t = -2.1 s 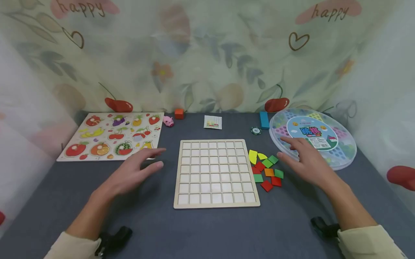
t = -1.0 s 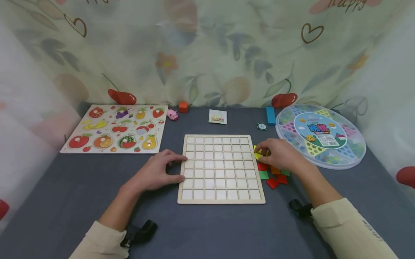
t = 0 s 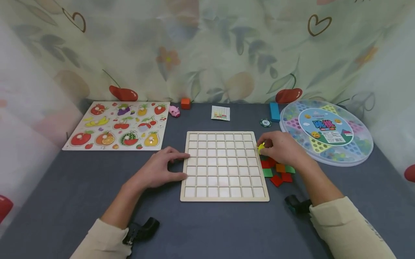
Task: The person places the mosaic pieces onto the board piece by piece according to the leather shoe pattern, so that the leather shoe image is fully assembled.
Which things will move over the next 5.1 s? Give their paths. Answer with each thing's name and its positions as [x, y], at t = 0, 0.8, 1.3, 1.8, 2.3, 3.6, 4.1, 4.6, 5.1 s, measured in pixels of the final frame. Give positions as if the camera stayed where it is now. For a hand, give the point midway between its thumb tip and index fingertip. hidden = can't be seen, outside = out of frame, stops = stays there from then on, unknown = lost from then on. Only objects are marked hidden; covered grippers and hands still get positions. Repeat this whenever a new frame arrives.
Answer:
yellow quarter-circle mosaic piece: [261, 147] [212, 155] [201, 161] stops
yellow quarter-circle mosaic piece: [272, 149] [272, 149] [272, 149] [272, 149] [272, 149] [270, 149] [270, 147] [261, 144] [237, 150]
right hand: [256, 149] [212, 154] [203, 159] [203, 160] [214, 158] [267, 147] [268, 146] [258, 143] [236, 148]

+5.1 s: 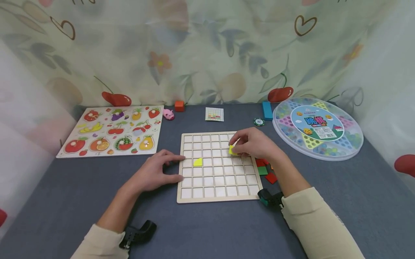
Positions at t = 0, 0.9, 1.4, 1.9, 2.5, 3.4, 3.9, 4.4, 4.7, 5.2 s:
yellow quarter-circle mosaic piece: [231, 150] [216, 162] stops
yellow square mosaic piece: [256, 144] [256, 144] [255, 144] [254, 144] [255, 145] [225, 157] [209, 170] stops
right hand: [230, 148] [217, 159] [231, 148] [251, 142] [253, 144] [224, 154] [209, 165] [208, 168] [208, 168] [220, 161]

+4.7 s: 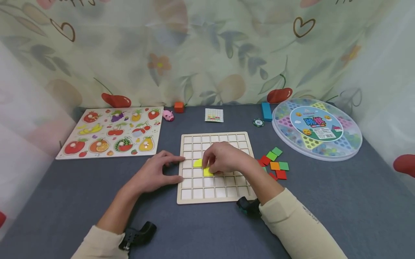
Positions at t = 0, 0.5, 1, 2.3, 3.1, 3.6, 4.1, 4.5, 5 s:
orange square mosaic piece: [275, 165] [275, 165] [275, 165] [274, 167] [266, 158] [231, 159] [201, 169] [198, 172] [198, 173]
right hand: [208, 168] [220, 162] [248, 159] [271, 164] [261, 154] [230, 156] [200, 164] [197, 169] [197, 170]

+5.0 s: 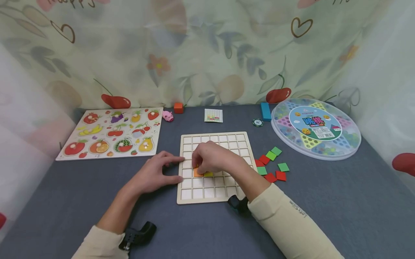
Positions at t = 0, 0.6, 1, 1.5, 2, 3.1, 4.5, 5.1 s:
green square mosaic piece: [262, 170] [262, 170] [262, 170] [262, 170] [262, 170] [261, 170] [240, 163] [200, 178]
right hand: [197, 170] [196, 169] [198, 171] [219, 168] [244, 167] [259, 169] [238, 162] [199, 174]

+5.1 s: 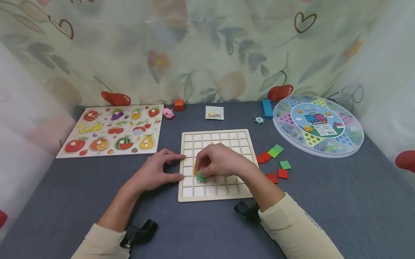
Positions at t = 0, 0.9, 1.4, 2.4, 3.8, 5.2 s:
red square mosaic piece: [272, 178] [272, 178] [272, 178] [272, 177] [210, 177] [210, 179]
right hand: [200, 172] [196, 178] [212, 174] [266, 176] [209, 173] [263, 168]

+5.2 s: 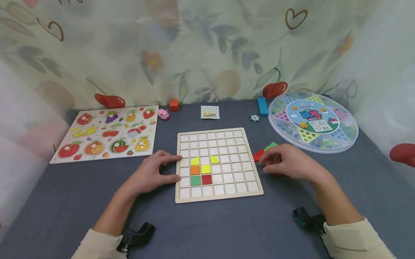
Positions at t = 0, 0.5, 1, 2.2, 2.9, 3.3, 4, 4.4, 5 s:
red square mosaic piece: hidden [277, 170] [274, 172] [218, 178] stops
right hand: [259, 167] [272, 169] [270, 169] [216, 173] [217, 173] [240, 164] [266, 151] stops

